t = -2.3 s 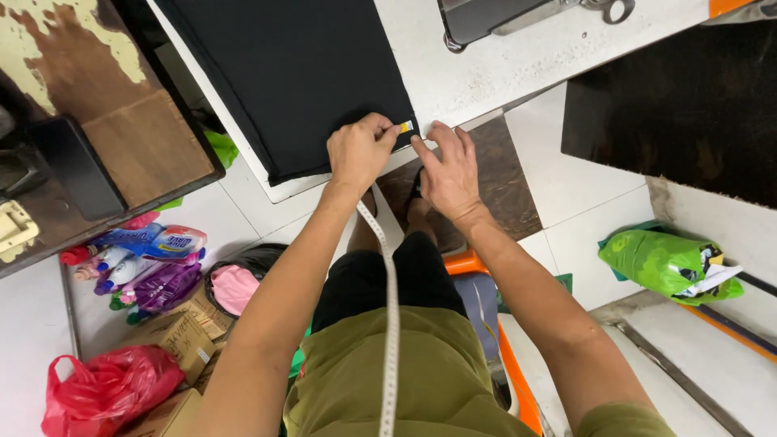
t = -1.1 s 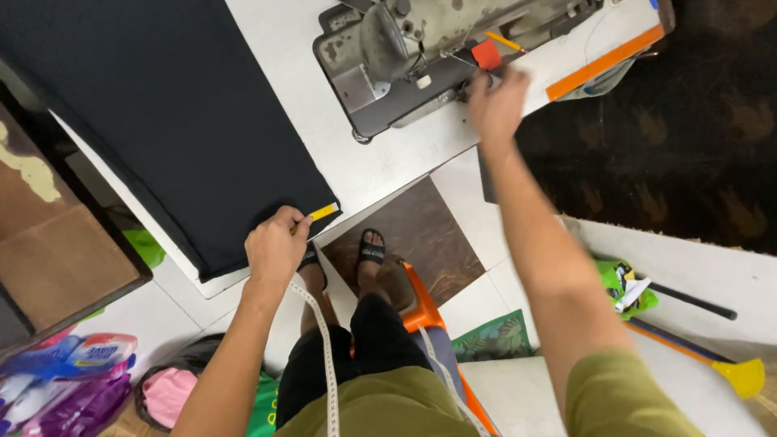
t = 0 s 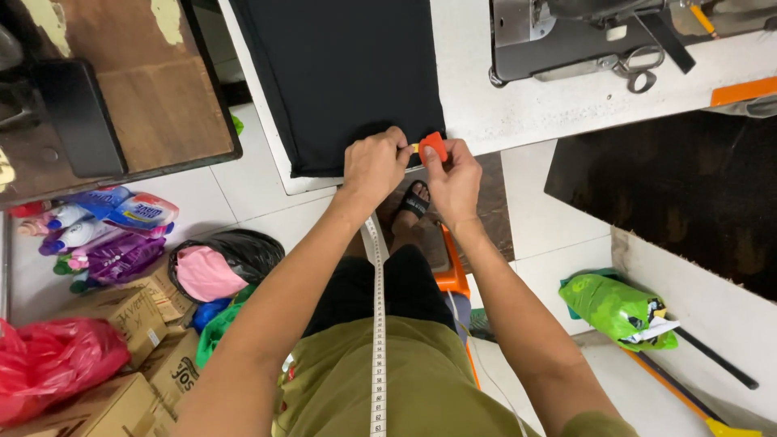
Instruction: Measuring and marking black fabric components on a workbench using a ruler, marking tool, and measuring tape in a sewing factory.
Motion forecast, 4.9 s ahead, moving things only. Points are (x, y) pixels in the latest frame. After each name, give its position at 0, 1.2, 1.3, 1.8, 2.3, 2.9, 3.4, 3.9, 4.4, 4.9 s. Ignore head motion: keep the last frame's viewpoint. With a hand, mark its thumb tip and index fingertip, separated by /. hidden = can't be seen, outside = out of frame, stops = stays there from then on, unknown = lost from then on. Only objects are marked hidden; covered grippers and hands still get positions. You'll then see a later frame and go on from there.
white and yellow measuring tape: (378, 273) (377, 261) (379, 264) (423, 266) (365, 266) stops
orange tailor's chalk: (432, 148) hidden hidden hidden hidden hidden hidden (472, 161) (452, 124) (425, 80)
metal ruler: (664, 39) (664, 39) (664, 8) (677, 6) (469, 142) (392, 19) (408, 20) (400, 1) (404, 25) outside
left hand: (407, 149)/(400, 149) (426, 180)/(406, 178) (423, 185)/(407, 181) (426, 180)/(408, 178) (418, 183)/(406, 180) (423, 102)/(395, 47) (418, 89)/(406, 4) (414, 98)/(405, 11) (416, 106)/(404, 9) (412, 102)/(403, 3)
right hand: (430, 147)/(434, 152) (675, 83)/(687, 73) (674, 69)/(692, 56) (689, 88)/(688, 86) (492, 249)/(488, 248) (440, 174)/(432, 143) (442, 171)/(435, 139) (467, 161)/(464, 138) (450, 130)/(446, 129) (424, 89)/(429, 101)

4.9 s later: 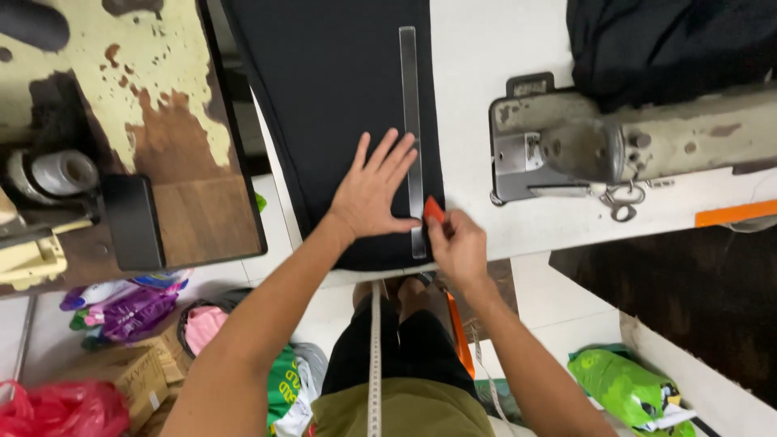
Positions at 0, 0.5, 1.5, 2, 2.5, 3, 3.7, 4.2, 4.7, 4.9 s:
black fabric trouser piece: (334, 109) (334, 109) (334, 109) (334, 109) (334, 109) (336, 145) (324, 132) (321, 119) stops
orange tailor's chalk: (433, 211) (426, 45) (436, 246) (437, 293) hidden hidden hidden (443, 238) (427, 208) (426, 168)
metal ruler: (413, 142) (410, 144) (402, 201) (407, 203) (407, 203) (384, 177) (408, 158) (414, 148) (414, 136) (412, 132)
left hand: (421, 227)/(416, 150) (417, 226)/(412, 150) (422, 282)/(410, 215) (425, 283)/(415, 217) (424, 282)/(414, 213) (404, 257)/(387, 185) (417, 243)/(413, 169) (420, 229)/(417, 157) (414, 229)/(417, 154) (414, 225)/(415, 151)
right hand: (432, 218)/(436, 227) (427, 53)/(435, 66) (437, 261)/(440, 264) (439, 300)/(447, 301) (430, 224)/(447, 222) (432, 323)/(442, 324) (434, 275)/(430, 252) (443, 239)/(448, 230) (424, 204)/(433, 208) (422, 165)/(433, 173)

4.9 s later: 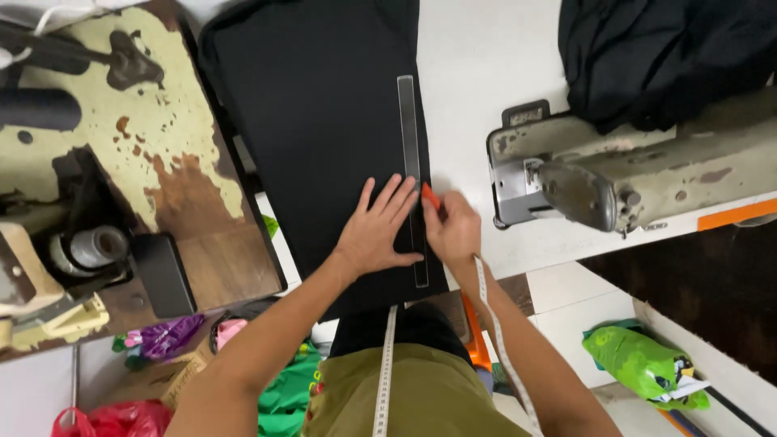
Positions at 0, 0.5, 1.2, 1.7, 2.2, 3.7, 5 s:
black fabric trouser piece: (322, 140) (322, 140) (322, 140) (347, 152) (365, 200) (362, 227) (370, 245)
orange tailor's chalk: (430, 197) outside (489, 284) (483, 163) (489, 159) stops
metal ruler: (413, 180) (413, 180) (481, 208) (516, 78) (515, 91) stops
left hand: (422, 261)/(418, 193) (423, 260)/(416, 194) (355, 283)/(328, 257) (320, 292)/(314, 295) outside (338, 75)/(320, 35) (365, 306)/(358, 321)
right hand: (425, 205)/(436, 210) (424, 13)/(436, 38) (488, 290)/(491, 304) (469, 206)/(489, 183) (382, 268)/(374, 262) (423, 285)/(424, 270) (385, 278)/(372, 273)

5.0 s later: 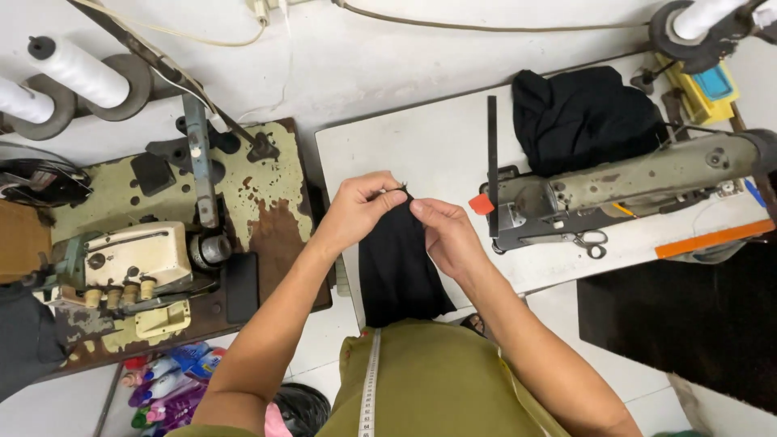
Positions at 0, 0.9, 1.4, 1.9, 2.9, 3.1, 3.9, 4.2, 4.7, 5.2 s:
black fabric trouser piece: (398, 261) (435, 291) (355, 303) (371, 265) (394, 238) (393, 225) (391, 214) (388, 214) stops
white and yellow measuring tape: (370, 382) (370, 382) (370, 382) (370, 382) (370, 382) (370, 382) (370, 382) (370, 382) (370, 382) (412, 272)
metal ruler: (493, 166) (493, 166) (493, 166) (493, 166) (492, 153) (474, 157) (469, 150) stops
right hand: (414, 204)/(407, 201) (505, 325)/(510, 324) (470, 381)/(461, 378) (453, 331)/(462, 343) (479, 215)/(495, 205) (479, 217)/(489, 212) (415, 165)/(419, 138) (415, 164)/(419, 135) (415, 167)/(418, 138) (414, 171)/(417, 144)

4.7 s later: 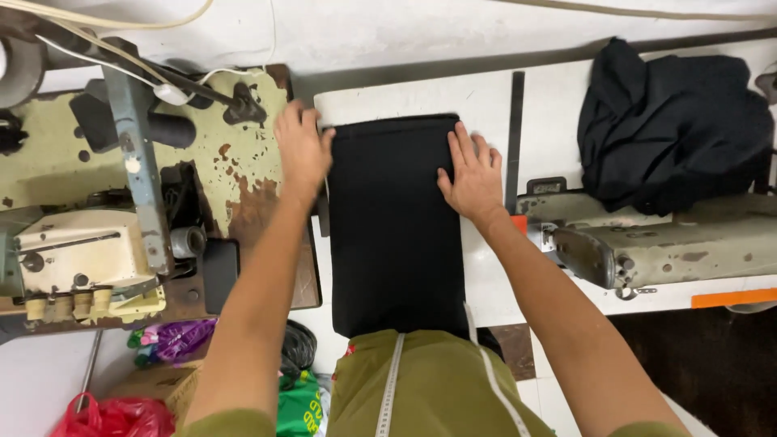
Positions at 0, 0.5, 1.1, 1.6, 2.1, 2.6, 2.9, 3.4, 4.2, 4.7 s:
white and yellow measuring tape: (391, 382) (418, 344) (424, 343) (423, 320) (399, 257) (396, 250) (400, 253) (397, 256) (393, 255) (398, 263)
left hand: (338, 133)/(320, 129) (404, 272)/(410, 281) (414, 238)/(409, 233) (413, 227)/(426, 223) (439, 134)/(433, 140) (446, 126)/(436, 133) (447, 126)/(436, 133) (447, 126)/(437, 133) (448, 148)/(438, 155) (450, 148)/(439, 156)
right hand: (440, 171)/(451, 133) (438, 176)/(448, 138) (438, 177)/(449, 139) (438, 173)/(449, 137) (440, 173)/(451, 137) (441, 173)/(456, 142) (441, 174)/(456, 141) (450, 161)/(463, 129) (435, 201)/(455, 166) (437, 204)/(456, 169)

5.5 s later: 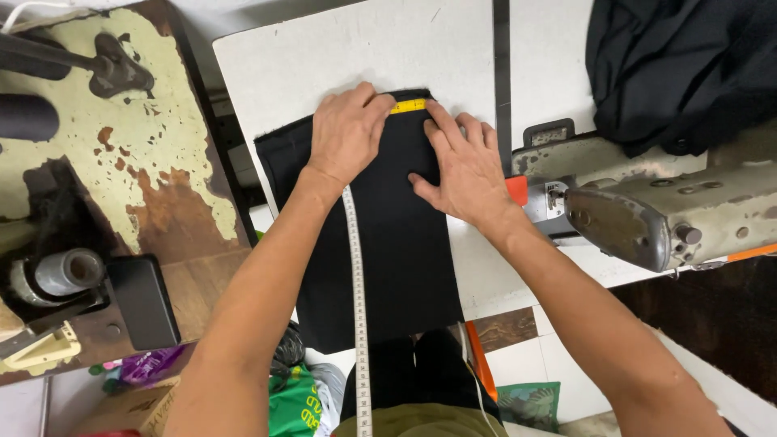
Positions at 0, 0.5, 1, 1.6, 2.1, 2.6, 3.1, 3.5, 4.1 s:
black fabric trouser piece: (370, 225) (370, 225) (370, 225) (370, 225) (370, 225) (356, 220) (367, 206) (367, 216) (357, 209)
white and yellow measuring tape: (357, 267) (360, 266) (356, 263) (355, 261) (360, 259) (353, 333) stops
orange tailor's chalk: (516, 189) (508, 190) (498, 192) (418, 104) (414, 102) (418, 32) hidden hidden hidden
metal ruler: (503, 95) (503, 95) (503, 95) (503, 95) (503, 95) (503, 95) (503, 95) (492, 135) (408, 195)
left hand: (387, 108)/(388, 108) (382, 109)/(384, 116) (379, 108)/(381, 117) (381, 105)/(380, 115) (323, 99)/(332, 79) (423, 211)/(419, 171) (420, 147)/(409, 93) (388, 100)/(365, 42) (346, 142)/(318, 100)
right hand: (414, 179)/(425, 124) (496, 202)/(519, 168) (483, 197)/(507, 184) (415, 108)/(417, 116) (409, 106)/(420, 122) (414, 42)/(419, 29) (492, 199)/(515, 185) (493, 211)/(499, 208) (406, 113)/(400, 71)

